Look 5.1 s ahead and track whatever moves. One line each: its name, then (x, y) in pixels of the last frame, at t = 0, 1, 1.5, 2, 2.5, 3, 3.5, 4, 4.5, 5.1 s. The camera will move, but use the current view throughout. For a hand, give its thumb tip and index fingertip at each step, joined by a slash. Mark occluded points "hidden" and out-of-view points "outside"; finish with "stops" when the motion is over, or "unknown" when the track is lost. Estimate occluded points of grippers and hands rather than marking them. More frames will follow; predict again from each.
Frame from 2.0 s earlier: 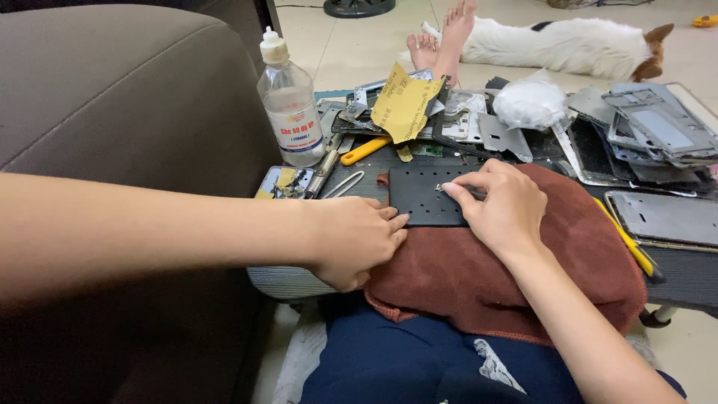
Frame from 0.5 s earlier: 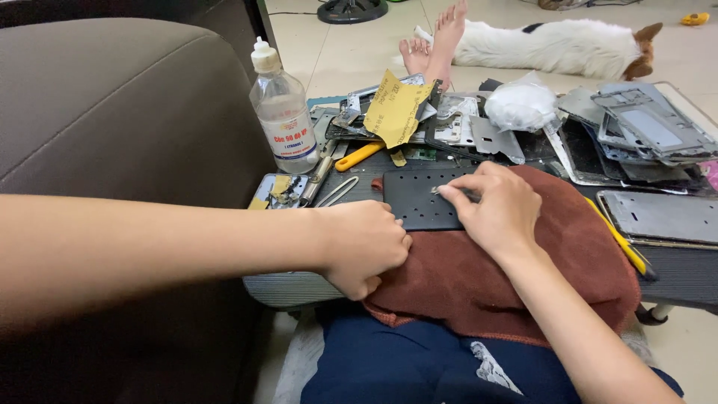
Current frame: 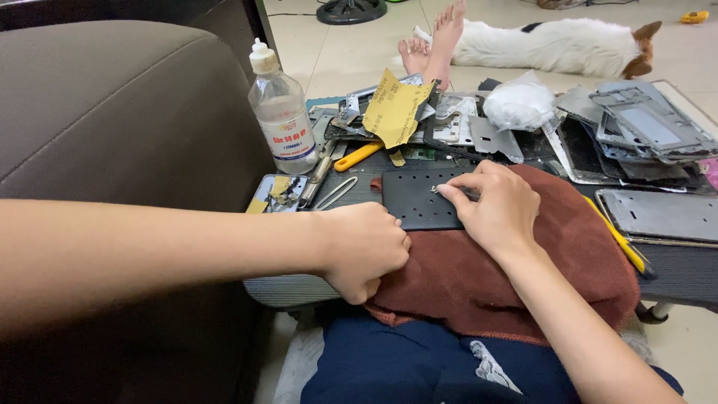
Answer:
left hand: (368, 280)/(377, 257) (358, 257)/(365, 231) (345, 274)/(359, 241) (364, 262)/(395, 228) (372, 264)/(396, 227) (376, 274)/(404, 238) (377, 274)/(408, 237) (335, 267)/(372, 235) (371, 260)/(395, 232) (349, 260)/(379, 225)

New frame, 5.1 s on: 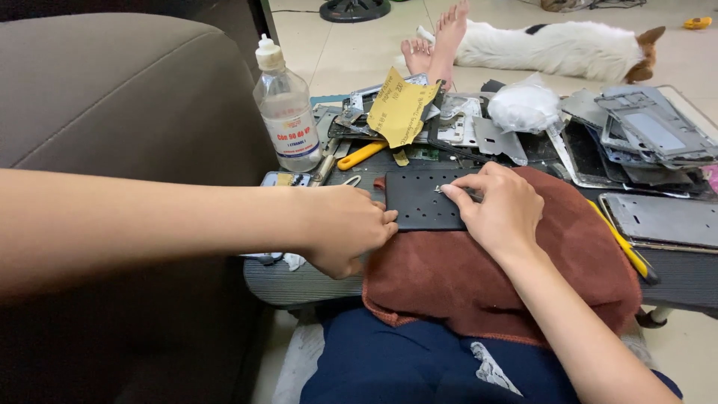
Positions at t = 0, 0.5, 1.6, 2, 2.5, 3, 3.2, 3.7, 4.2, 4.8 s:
small metal tool: (440, 189) (446, 187) (465, 188) (481, 195) (482, 194) (486, 186) (489, 186) (487, 192) (480, 195) (495, 186)
left hand: (353, 259)/(383, 224) (355, 261)/(382, 225) (394, 249)/(424, 218) (391, 261)/(429, 222) (390, 261)/(431, 222) (386, 262)/(428, 221) (370, 259)/(426, 218) (374, 250)/(415, 211) (384, 255)/(421, 217) (376, 265)/(421, 218)
right hand: (455, 191)/(456, 193) (458, 190)/(461, 190) (476, 188)/(481, 191) (495, 196)/(499, 197) (493, 196)/(499, 194) (499, 188)/(505, 185) (499, 184)/(508, 184) (497, 189)/(506, 190) (492, 196)/(497, 194) (504, 185)/(513, 187)

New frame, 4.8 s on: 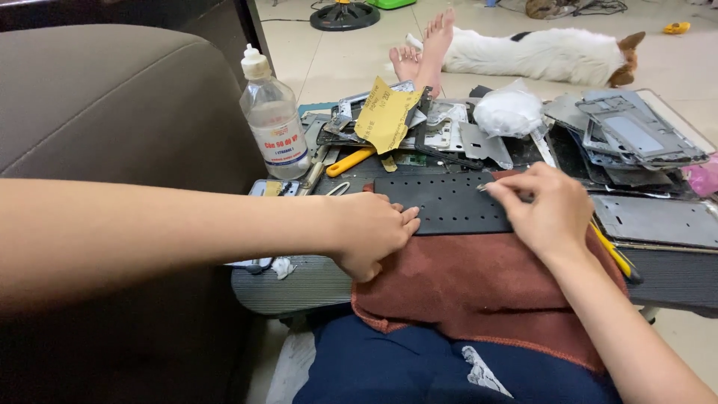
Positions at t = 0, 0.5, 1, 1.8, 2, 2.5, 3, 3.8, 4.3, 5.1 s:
small metal tool: (484, 187) (480, 194) (475, 194) (480, 191) (479, 191) (478, 194) (476, 194) (475, 192) (472, 196) (469, 198)
left hand: (368, 267)/(412, 221) (337, 276)/(394, 227) (358, 262)/(400, 215) (348, 280)/(393, 228) (352, 280)/(390, 227) (346, 273)/(392, 226) (342, 272)/(381, 221) (377, 288)/(414, 228) (357, 284)/(399, 222) (390, 279)/(424, 228)
right hand: (492, 186)/(502, 188) (489, 192)/(497, 193) (491, 195)/(494, 194) (488, 188)/(498, 191) (491, 191)/(496, 194) (491, 195)/(496, 196) (490, 196)/(493, 196) (484, 189)/(492, 190) (481, 194)/(488, 195) (484, 198)/(486, 196)

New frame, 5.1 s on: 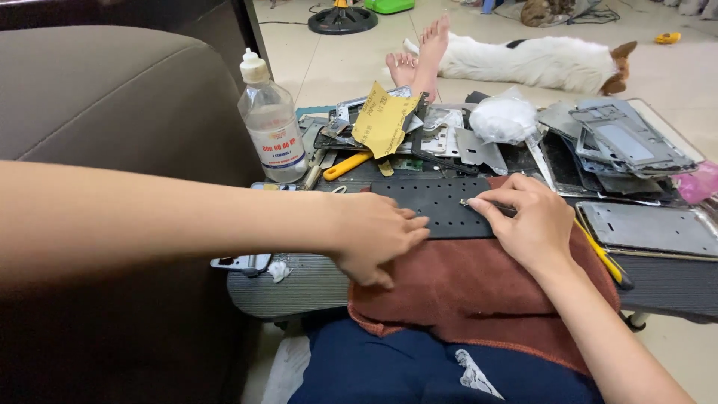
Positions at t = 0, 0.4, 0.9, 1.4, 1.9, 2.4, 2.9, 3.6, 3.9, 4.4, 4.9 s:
left hand: (387, 282)/(421, 232) (365, 284)/(401, 230) (357, 287)/(390, 230) (360, 288)/(393, 232) (362, 289)/(393, 238) (339, 283)/(372, 231) (383, 266)/(401, 226) (346, 270)/(363, 225) (345, 285)/(368, 232) (366, 297)/(393, 241) (348, 286)/(373, 232)

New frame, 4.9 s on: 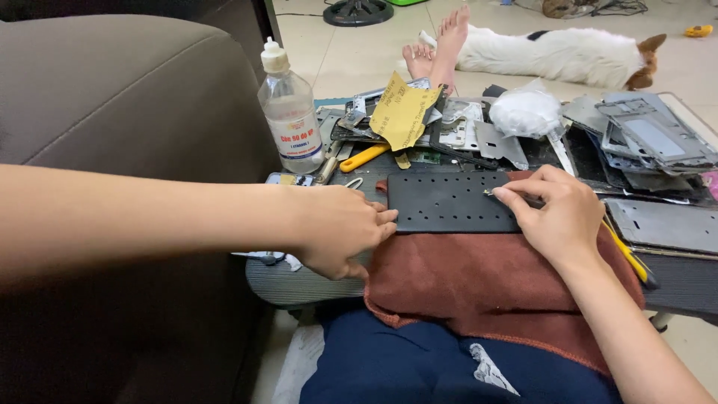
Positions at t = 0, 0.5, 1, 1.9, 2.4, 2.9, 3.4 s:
small metal tool: (490, 192) (477, 201) (484, 194) (480, 196) stops
left hand: (358, 279)/(384, 226) (378, 281)/(399, 224) (368, 283)/(401, 222) (368, 284)/(401, 226) (367, 284)/(400, 225) (365, 289)/(400, 227) (349, 285)/(383, 232)
right hand: (501, 189)/(508, 191) (488, 200)/(496, 200) (495, 191)/(503, 192) (491, 193)/(497, 194) (490, 194)/(497, 197) (492, 194)/(499, 196) (492, 201)/(496, 199)

